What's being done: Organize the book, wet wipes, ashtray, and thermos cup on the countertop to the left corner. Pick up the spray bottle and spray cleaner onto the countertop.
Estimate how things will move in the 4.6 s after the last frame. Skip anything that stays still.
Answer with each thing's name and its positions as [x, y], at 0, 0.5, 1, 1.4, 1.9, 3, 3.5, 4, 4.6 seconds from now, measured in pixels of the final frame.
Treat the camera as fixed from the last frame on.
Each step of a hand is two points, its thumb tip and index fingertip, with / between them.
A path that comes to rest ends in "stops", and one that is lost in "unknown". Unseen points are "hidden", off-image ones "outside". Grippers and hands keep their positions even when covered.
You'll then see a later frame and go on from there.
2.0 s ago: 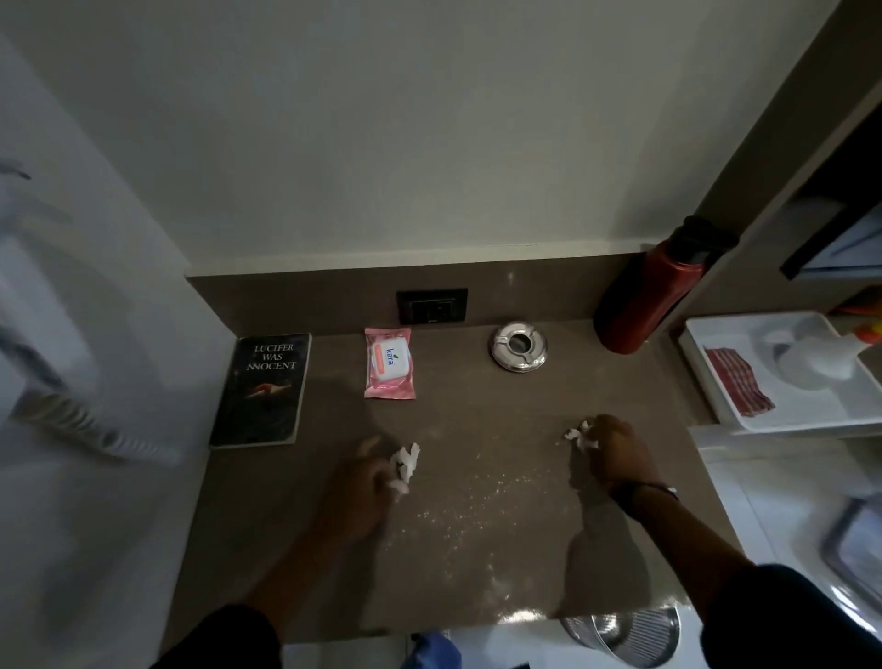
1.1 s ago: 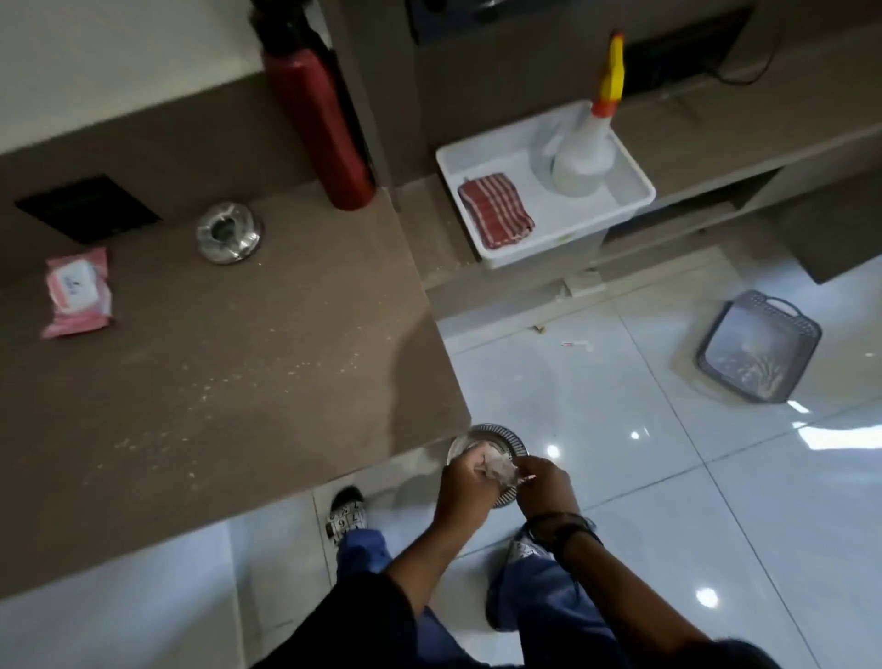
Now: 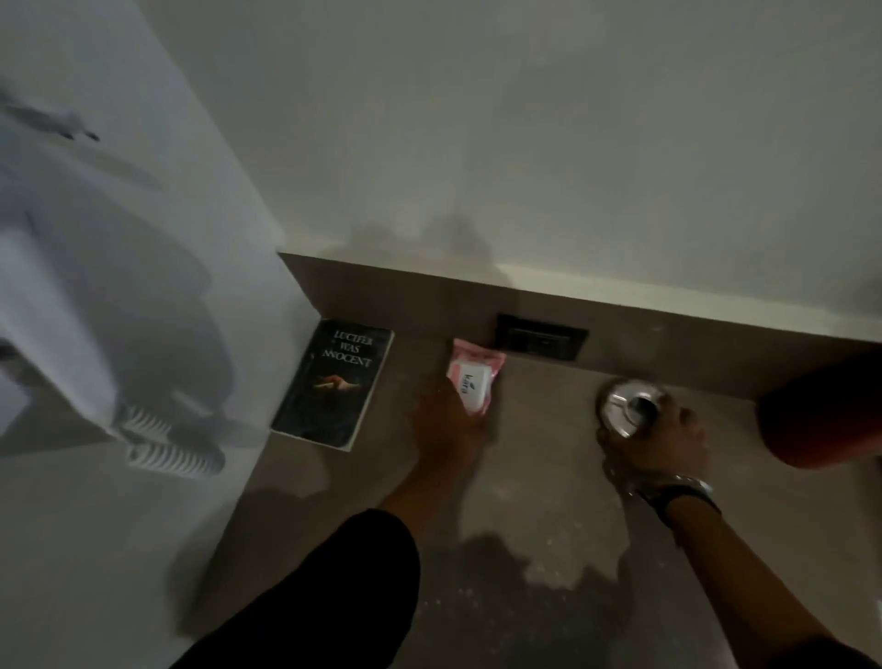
pink wet wipes pack: [473, 378] [353, 349] [343, 352] stops
round metal ashtray: [633, 410] [584, 415] [357, 426] [326, 407] stops
red thermos with black lid: [824, 414] hidden hidden hidden outside [400, 317] [421, 361] stops
left hand: [490, 407]/[445, 386] [352, 379]/[331, 324] [299, 486]/[299, 462] [336, 514]/[332, 487] [402, 506]/[384, 488] [428, 523]/[395, 496] [795, 520]/[702, 421] [820, 533]/[710, 408] [619, 554]/[591, 463]
right hand: [599, 433]/[652, 405] [553, 441]/[604, 402] [341, 455]/[374, 405] [324, 453]/[342, 386] [824, 430]/outside [375, 373]/[419, 344] outside outside outside

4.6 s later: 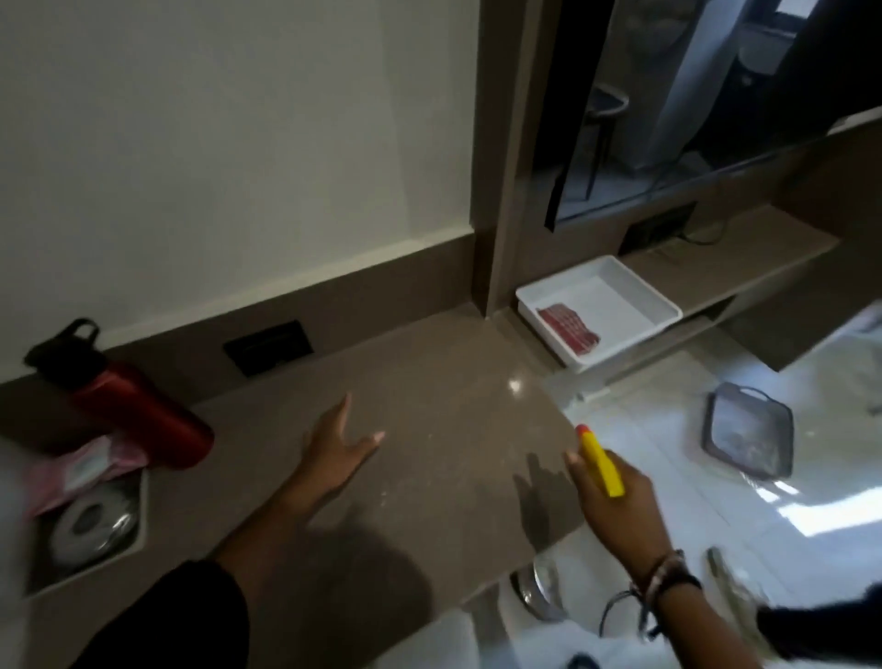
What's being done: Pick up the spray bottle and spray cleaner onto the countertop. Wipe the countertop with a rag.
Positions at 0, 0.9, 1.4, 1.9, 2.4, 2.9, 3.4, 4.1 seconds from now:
spray bottle with yellow trigger: [601, 531] outside [568, 555] [664, 285] [635, 277] [624, 283] stops
red striped rag: [569, 327] [569, 327] [569, 327] [569, 327] [569, 327] [558, 320] [560, 320] [583, 345]
left hand: [383, 438]/[345, 401] [190, 590]/[174, 558] [438, 418]/[410, 391] [497, 385]/[449, 355] [495, 379]/[451, 342] [467, 352]/[456, 368] [482, 355]/[447, 351] [481, 373]/[449, 353]
right hand: [571, 457]/[572, 439] [337, 632]/[357, 661] [545, 473]/[554, 498] [658, 235]/[658, 234] [620, 240]/[628, 243] [553, 304]/[571, 309] [550, 308]/[566, 311] [587, 334]/[585, 325]

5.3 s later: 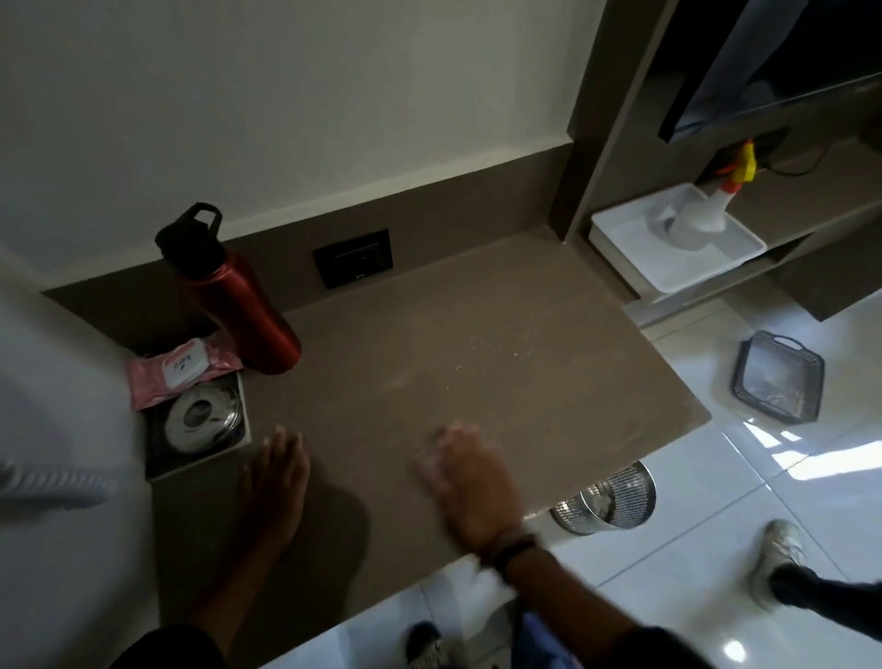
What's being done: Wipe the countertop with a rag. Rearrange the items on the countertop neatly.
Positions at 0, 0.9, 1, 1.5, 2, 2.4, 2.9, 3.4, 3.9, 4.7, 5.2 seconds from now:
red thermos with black lid: [237, 298] [237, 298] [237, 298] [237, 298] [237, 298] [237, 298] [237, 298] [237, 298] [237, 298] [114, 307] [203, 270]
red striped rag: [444, 462] [640, 348] [571, 317] [586, 346] [416, 518] [642, 432] [691, 240] [641, 227] [643, 239] stops
left hand: [298, 479]/[297, 461] [326, 466]/[295, 440] [325, 465]/[295, 439] [327, 464]/[295, 437] [309, 465]/[289, 442] [516, 422]/[514, 417] [686, 250]/[681, 249] [660, 222]/[651, 229] [392, 299]/[377, 292] [242, 407]/[171, 397] [246, 410]/[189, 400]
right hand: [434, 470]/[439, 439] [621, 339]/[650, 329] [545, 313]/[565, 297] [560, 345]/[592, 334] [411, 609]/[410, 489] [637, 448]/[637, 430] [690, 246]/[695, 243] [645, 236]/[652, 237] [480, 270]/[481, 253] [154, 351]/[175, 292] [224, 334]/[244, 279]

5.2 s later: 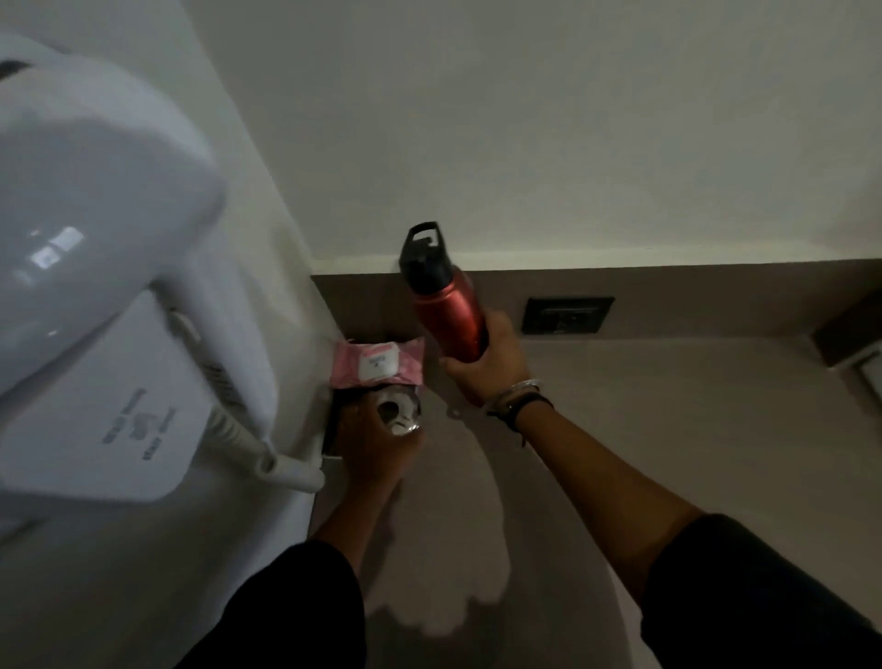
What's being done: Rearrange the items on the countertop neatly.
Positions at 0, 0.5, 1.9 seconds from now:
pink wet wipes pack: [378, 363] [378, 363] [515, 359]
round metal ashtray: [394, 411] [668, 368] [665, 361]
red thermos with black lid: [446, 301] [858, 300] [832, 318]
left hand: [422, 431]/[380, 399] [677, 401]/[642, 356] [476, 507]/[462, 468]
right hand: [438, 361]/[470, 313] [781, 329]/[843, 309] [490, 383]/[518, 366]

